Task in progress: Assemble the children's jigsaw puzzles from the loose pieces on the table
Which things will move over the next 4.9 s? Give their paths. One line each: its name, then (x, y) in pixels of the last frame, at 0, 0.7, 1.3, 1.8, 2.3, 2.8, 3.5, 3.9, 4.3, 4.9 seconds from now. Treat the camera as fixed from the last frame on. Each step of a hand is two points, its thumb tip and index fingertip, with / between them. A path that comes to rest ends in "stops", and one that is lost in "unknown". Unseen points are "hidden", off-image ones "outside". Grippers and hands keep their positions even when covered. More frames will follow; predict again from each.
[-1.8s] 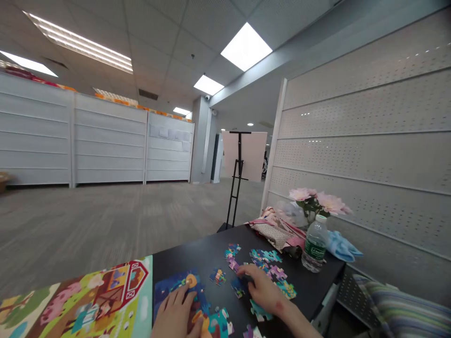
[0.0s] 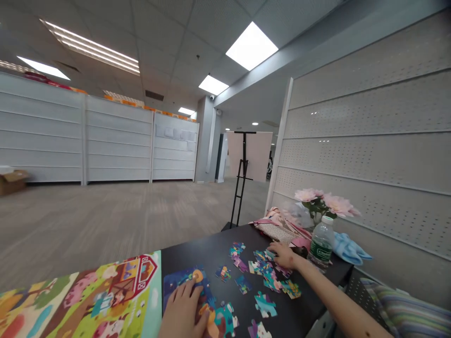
purple and teal puzzle piece with white rabbit: (259, 330) (259, 330) (259, 330) (259, 330) outside (254, 325) (251, 326) (252, 324) (254, 332) (254, 332)
light turquoise puzzle piece: (270, 254) (267, 254) (236, 313) (236, 305) (242, 305) stops
left hand: (204, 311)/(203, 290) (205, 310)/(205, 290) (205, 310)/(204, 291) (224, 337)/(231, 305) outside/(247, 320) outside/(243, 311) outside/(241, 304) outside/(239, 305) outside/(236, 302) outside/(235, 312)

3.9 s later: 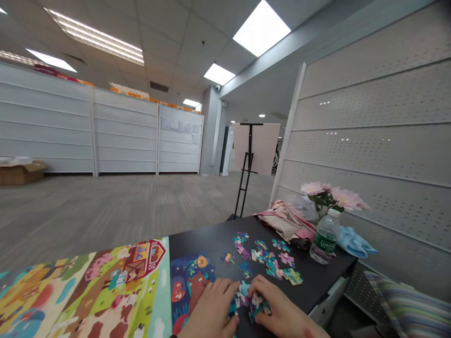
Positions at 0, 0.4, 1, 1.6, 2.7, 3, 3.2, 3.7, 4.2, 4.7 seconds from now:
teal puzzle piece: hidden hidden hidden (262, 304) (273, 307) (272, 296) (269, 293) (265, 288) (265, 288) (265, 295)
purple and teal puzzle piece with white rabbit: (254, 304) (256, 311) (256, 311) (244, 298) (262, 315) (262, 315) (262, 315) (261, 319) (252, 309) (256, 316)
left hand: (239, 324)/(243, 288) (237, 322)/(239, 285) (236, 323)/(238, 293) (239, 323)/(244, 303) (254, 332)/(254, 317) (257, 336)/(256, 316) outside/(254, 315) (240, 315)/(249, 293) (240, 310)/(250, 306) (243, 319)/(254, 310)
right hand: (267, 320)/(253, 302) (250, 305)/(247, 288) (255, 299)/(243, 280) (263, 320)/(251, 299) (285, 315)/(274, 301) (281, 307)/(270, 288) (276, 303)/(266, 286) (265, 337)/(254, 319) (259, 328)/(245, 324) (282, 306)/(267, 281)

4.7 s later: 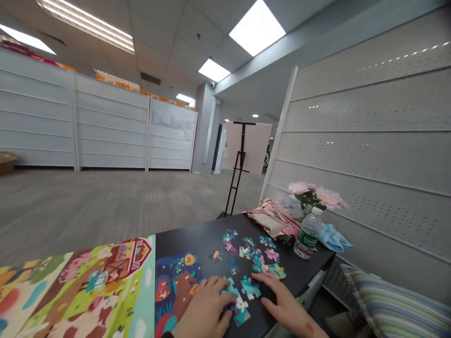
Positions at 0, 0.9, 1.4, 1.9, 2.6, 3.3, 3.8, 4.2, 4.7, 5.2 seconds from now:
teal puzzle piece: (250, 288) (252, 299) (249, 300) (250, 299) hidden hidden (229, 284) stops
light turquoise puzzle piece: (230, 286) (230, 285) (229, 285) (229, 285) (212, 273) (210, 276) (223, 267) stops
left hand: (228, 312)/(238, 304) (228, 315)/(239, 307) (229, 314)/(239, 304) (224, 308)/(236, 295) (201, 281)/(210, 270) (190, 283)/(205, 272) (202, 292)/(221, 273) (208, 296)/(224, 277) (209, 294)/(223, 282) (205, 292)/(218, 276)
right hand: (266, 299)/(253, 275) (258, 312)/(249, 293) (253, 314)/(245, 302) (256, 308)/(247, 295) (223, 279)/(208, 269) (223, 279)/(213, 268) (228, 261)/(224, 258) (228, 263)/(222, 261) (229, 270)/(220, 266) (230, 266)/(222, 264)

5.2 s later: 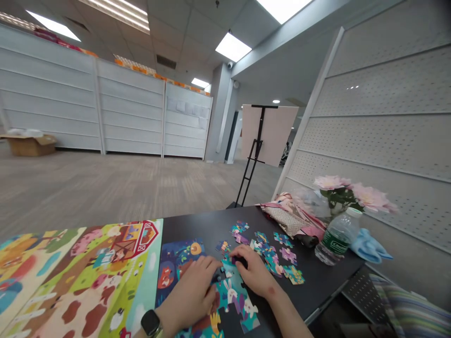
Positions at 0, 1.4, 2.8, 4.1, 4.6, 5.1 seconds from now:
light turquoise puzzle piece: (228, 266) (246, 263) (240, 283) (245, 283) stops
green and white puzzle piece: (258, 247) (258, 247) (258, 247) (258, 247) (256, 242) (259, 263)
left hand: (209, 289)/(225, 273) (228, 307)/(235, 303) (226, 308)/(237, 304) (214, 303)/(229, 297) (221, 308)/(232, 303) (220, 309)/(232, 306)
right hand: (240, 263)/(230, 260) (250, 255)/(247, 252) (250, 279)/(249, 275) (268, 258)/(262, 254) (257, 244)/(259, 238) unknown

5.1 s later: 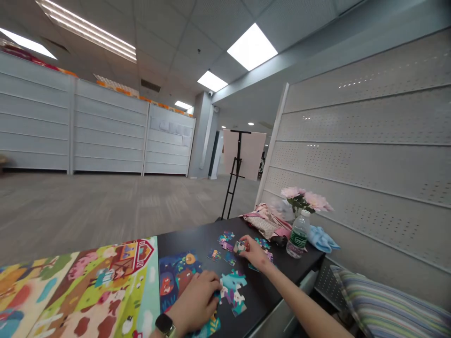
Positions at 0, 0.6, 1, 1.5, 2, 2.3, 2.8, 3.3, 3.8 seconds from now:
purple and teal puzzle piece with white rabbit: (237, 301) (237, 301) (226, 293) (223, 292) (221, 292) (221, 292) (221, 292) hidden hidden
green and white puzzle piece: (244, 264) (250, 292) (241, 299) (239, 298) (237, 297) (237, 298) (240, 299) hidden hidden
left hand: (216, 300)/(225, 297) (216, 299)/(224, 296) (216, 299)/(225, 295) (215, 293)/(224, 289) (192, 279)/(195, 267) (178, 284)/(178, 272) (166, 310)/(177, 273) (157, 311)/(168, 282) (157, 304)/(172, 283)

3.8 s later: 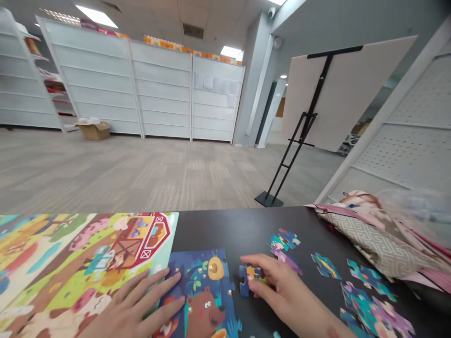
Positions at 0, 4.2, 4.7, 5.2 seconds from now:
blue puzzle piece with orange figure: (252, 279) (244, 285) stops
pink and purple puzzle piece: (288, 260) (336, 220) (315, 239) (291, 239)
right hand: (251, 279)/(240, 261) (341, 226)/(340, 216) (322, 242)/(317, 232) (293, 242)/(290, 236)

